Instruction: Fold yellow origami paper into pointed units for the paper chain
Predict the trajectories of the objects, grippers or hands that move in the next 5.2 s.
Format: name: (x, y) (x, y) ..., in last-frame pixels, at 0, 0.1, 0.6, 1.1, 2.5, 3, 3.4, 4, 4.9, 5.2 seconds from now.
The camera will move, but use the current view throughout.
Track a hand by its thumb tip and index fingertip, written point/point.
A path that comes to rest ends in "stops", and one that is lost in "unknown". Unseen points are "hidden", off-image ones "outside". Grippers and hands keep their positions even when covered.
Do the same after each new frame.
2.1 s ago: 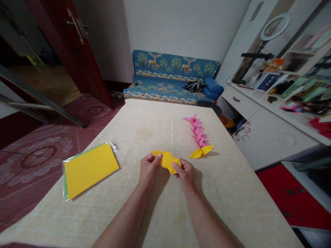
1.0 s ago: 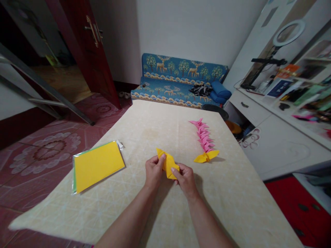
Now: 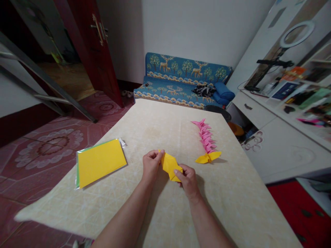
folded yellow origami paper: (170, 166) (170, 165) (171, 166) (176, 163) (180, 164) (180, 158) (173, 155) (178, 163) stops
left hand: (164, 151)/(163, 156) (162, 150)/(162, 155) (165, 152)/(166, 156) (161, 151)/(162, 147) (179, 165)/(178, 169) (170, 154)/(168, 147) (170, 157)/(168, 152) (178, 166)/(177, 162) (177, 162)/(179, 166) (175, 159)/(176, 162)
right hand: (174, 170)/(175, 174) (175, 170)/(175, 173) (175, 170)/(175, 173) (183, 166)/(184, 172) (187, 162)/(187, 164) (186, 165)/(186, 164) (190, 162)/(188, 155) (186, 161)/(186, 157) (187, 164)/(185, 161) (181, 166)/(181, 158)

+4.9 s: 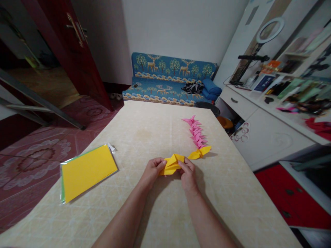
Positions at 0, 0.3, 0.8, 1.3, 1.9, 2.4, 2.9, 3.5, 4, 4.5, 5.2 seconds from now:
folded yellow origami paper: (173, 164) (172, 162) (173, 162) (171, 164) (172, 165) (165, 165) (163, 162) (157, 163) (159, 161) (162, 167) (164, 167)
left hand: (169, 161)/(171, 165) (166, 159)/(168, 161) (170, 162)/(167, 155) (165, 160)/(161, 154) (167, 162)/(162, 150) (161, 156)/(155, 146) (159, 156)/(152, 144) (158, 157)/(155, 145) (158, 155)/(152, 143) (163, 159)/(165, 156) (162, 158)/(163, 156)
right hand: (179, 162)/(176, 159) (173, 165)/(173, 157) (173, 162)/(173, 159) (173, 163)/(175, 158) (177, 161)/(177, 162) (174, 164)/(175, 171) (173, 167)/(171, 162) (164, 178)/(159, 171) (166, 177)/(165, 166) (175, 171)/(168, 166) (171, 172)/(169, 158)

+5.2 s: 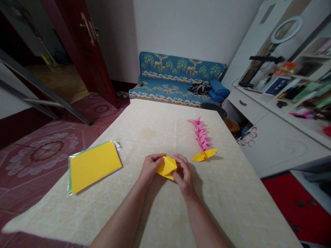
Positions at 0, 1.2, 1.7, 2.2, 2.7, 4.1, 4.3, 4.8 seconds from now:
folded yellow origami paper: (168, 167) (172, 170) (176, 171) (177, 173) stops
left hand: (166, 158)/(167, 156) (167, 158)/(171, 157) (172, 164)/(175, 161) (174, 165)/(177, 165) (176, 170)/(177, 162) (175, 165)/(178, 167) (175, 165)/(178, 166) (177, 170)/(180, 165)
right hand: (174, 172)/(174, 159) (174, 169)/(173, 160) (178, 167)/(176, 163) (179, 168)/(177, 167) (179, 168)/(178, 165) (179, 167)/(176, 163) (179, 170)/(176, 164) (177, 170)/(174, 165)

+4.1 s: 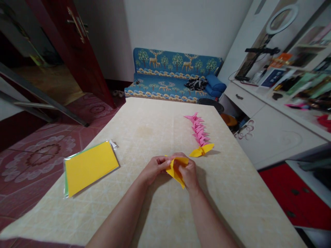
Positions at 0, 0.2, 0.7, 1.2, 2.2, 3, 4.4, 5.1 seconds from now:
left hand: (172, 162)/(175, 164) (172, 162)/(175, 163) (174, 167)/(177, 161) (171, 165)/(175, 164) (172, 169)/(178, 161) (171, 165)/(174, 167) (171, 173)/(174, 169) (171, 163)/(173, 163)

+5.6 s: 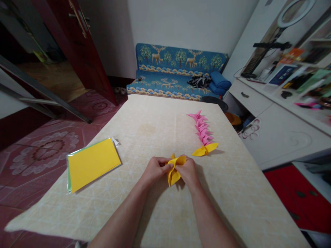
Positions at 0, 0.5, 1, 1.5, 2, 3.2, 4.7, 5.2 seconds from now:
folded yellow origami paper: (175, 169) (174, 169) (174, 167) (174, 169) (176, 171) (170, 155) stops
left hand: (175, 166)/(177, 162) (174, 163)/(177, 164) (172, 163)/(172, 170) (173, 162)/(173, 170) (175, 162)/(175, 169) (167, 154)/(168, 152) (171, 158)/(174, 156) (171, 157)/(173, 161)

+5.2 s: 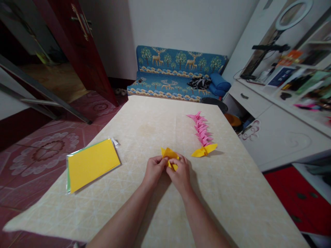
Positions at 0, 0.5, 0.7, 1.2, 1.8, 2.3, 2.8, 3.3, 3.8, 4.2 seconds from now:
folded yellow origami paper: (170, 157) (164, 153) (164, 153) (164, 153) (165, 153) (167, 156) (167, 162) (166, 161) (169, 164) (168, 167)
left hand: (170, 158)/(172, 161) (162, 152)/(165, 152) (162, 152)/(164, 152) (162, 152)/(163, 152) (162, 152)/(164, 154) (166, 155)/(168, 155) (171, 158)/(171, 162) (170, 157)/(170, 161) (172, 158)/(171, 165) (173, 159)/(169, 167)
right hand: (169, 165)/(168, 164) (171, 164)/(170, 162) (170, 162)/(169, 163) (171, 162)/(170, 163) (170, 163)/(176, 165) (172, 160)/(175, 157) (173, 164)/(175, 166) (174, 160)/(173, 160) (172, 157)/(173, 153) (171, 154)/(169, 155)

